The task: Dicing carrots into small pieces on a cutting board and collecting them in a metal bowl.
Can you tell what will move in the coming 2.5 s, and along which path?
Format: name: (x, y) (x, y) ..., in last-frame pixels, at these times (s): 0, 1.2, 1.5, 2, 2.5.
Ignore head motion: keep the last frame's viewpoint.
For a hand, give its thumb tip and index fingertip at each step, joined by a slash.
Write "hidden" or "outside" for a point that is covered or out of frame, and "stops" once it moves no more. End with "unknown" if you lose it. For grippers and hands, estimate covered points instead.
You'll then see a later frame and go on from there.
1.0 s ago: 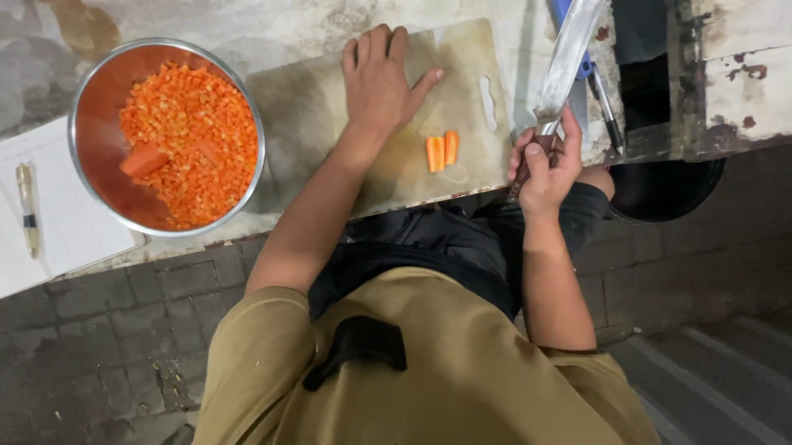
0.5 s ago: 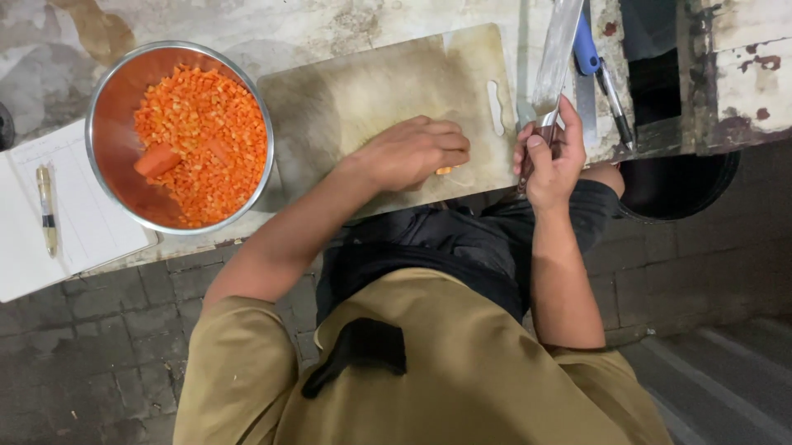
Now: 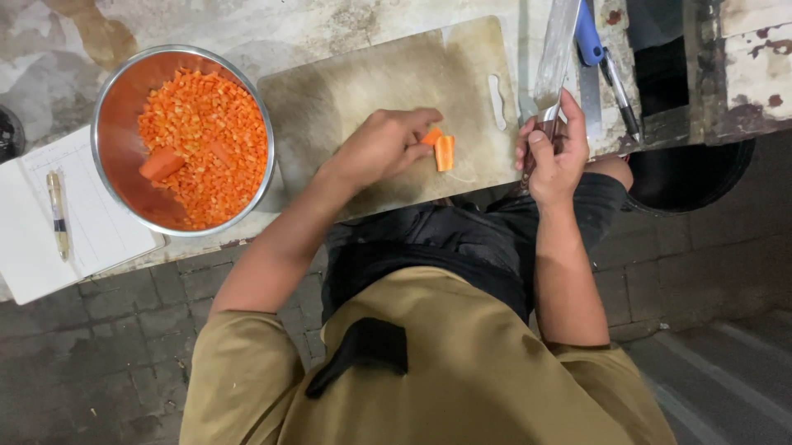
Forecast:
kitchen knife with dark handle: (551, 77) (441, 147) (433, 140) (444, 122) (430, 139)
tapered carrot piece: (431, 137) (433, 153) stops
left hand: (433, 152)/(444, 126) (426, 163)/(432, 161) (423, 165)/(429, 161) (419, 163)/(435, 150) (421, 155)/(433, 147)
right hand: (534, 131)/(562, 93) (470, 218)/(465, 182) (472, 208)/(464, 170) (483, 193)/(474, 154) (479, 214)/(466, 172)

